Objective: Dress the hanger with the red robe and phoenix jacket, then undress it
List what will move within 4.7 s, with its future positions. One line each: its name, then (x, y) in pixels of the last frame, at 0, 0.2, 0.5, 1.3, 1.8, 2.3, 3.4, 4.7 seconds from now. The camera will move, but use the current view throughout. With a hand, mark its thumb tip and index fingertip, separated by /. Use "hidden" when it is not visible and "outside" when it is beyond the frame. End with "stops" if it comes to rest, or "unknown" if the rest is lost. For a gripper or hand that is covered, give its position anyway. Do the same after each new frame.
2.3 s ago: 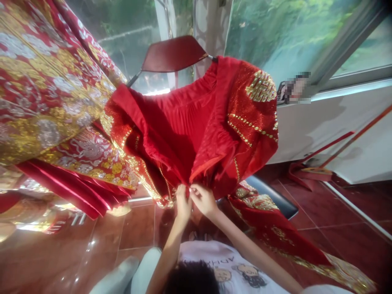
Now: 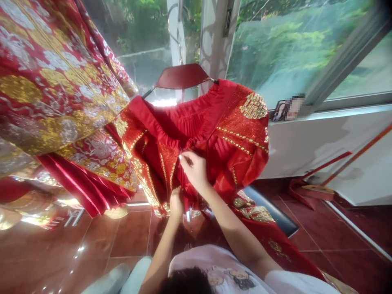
left hand: (180, 193)/(185, 187) (184, 198)/(187, 191) (180, 196)/(183, 190) (169, 172)/(174, 171) (175, 176)/(183, 180) (184, 180)/(188, 190) (178, 162)/(173, 164) (183, 164)/(184, 175)
right hand: (180, 155)/(177, 156) (177, 151)/(176, 146) (181, 159)/(181, 163) (188, 154)/(192, 157) (187, 160)/(190, 167) (182, 165)/(183, 171) (178, 174)/(177, 178) (186, 169)/(183, 171)

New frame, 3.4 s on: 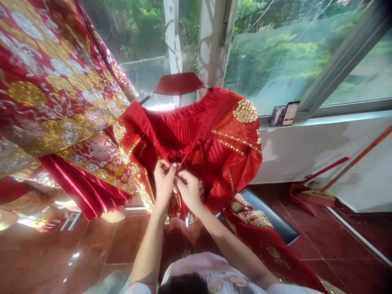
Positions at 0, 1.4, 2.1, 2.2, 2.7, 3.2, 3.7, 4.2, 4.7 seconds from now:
red pleated robe with drawstring and gold trim: (191, 157) (191, 158) (187, 166) (186, 165) (188, 162) (187, 161) (189, 164) stops
left hand: (175, 165)/(170, 167) (180, 167)/(180, 177) (134, 137)/(133, 129) (158, 140)/(158, 132) (173, 134)/(175, 130) (152, 122)/(147, 126) (174, 111)/(174, 113) (180, 127)/(180, 128) (171, 129)/(170, 131)
right hand: (175, 176)/(174, 180) (182, 171)/(180, 174) (209, 129)/(208, 131) (206, 129)/(199, 125) (194, 124)/(190, 128) (213, 116)/(210, 114) (187, 116)/(180, 117) (186, 120)/(180, 126) (202, 123)/(201, 124)

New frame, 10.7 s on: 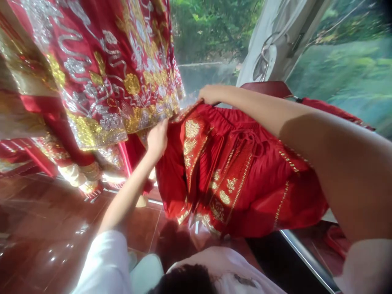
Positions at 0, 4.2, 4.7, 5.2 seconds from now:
red jacket with gold phoenix embroidery: (187, 112) (308, 83) (240, 127) (243, 145)
left hand: (160, 128)/(165, 123) (323, 69)/(332, 61) (305, 112)/(307, 111) (284, 153)/(278, 157)
right hand: (204, 100)/(199, 103) outside/(390, 93) unknown

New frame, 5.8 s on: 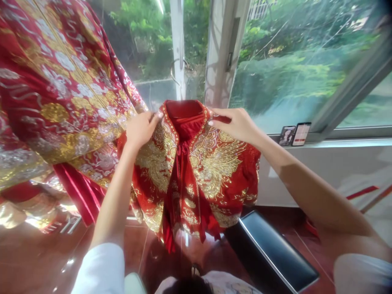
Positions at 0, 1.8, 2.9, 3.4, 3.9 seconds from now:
red jacket with gold phoenix embroidery: (193, 167) (193, 158) (185, 169) (187, 169) (201, 163)
left hand: (162, 113)/(156, 123) (149, 105)/(140, 120) (144, 137)/(147, 130) (163, 177)/(141, 167) (153, 199)/(158, 192)
right hand: (210, 123)/(205, 113) (213, 96)/(215, 109) (230, 134)/(228, 126) (217, 154)/(221, 145) (211, 184)/(211, 177)

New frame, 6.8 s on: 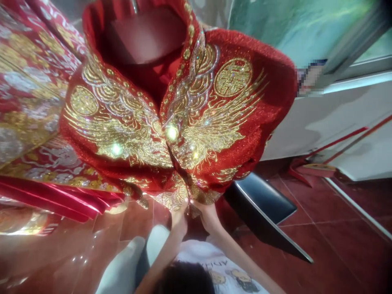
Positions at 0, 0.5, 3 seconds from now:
red jacket with gold phoenix embroidery: (175, 135) (181, 130) hidden
left hand: (188, 200)/(182, 192) (180, 206)/(175, 196) unknown
right hand: (190, 201)/(195, 189) (184, 210)/(188, 199) (217, 97)/(213, 105)

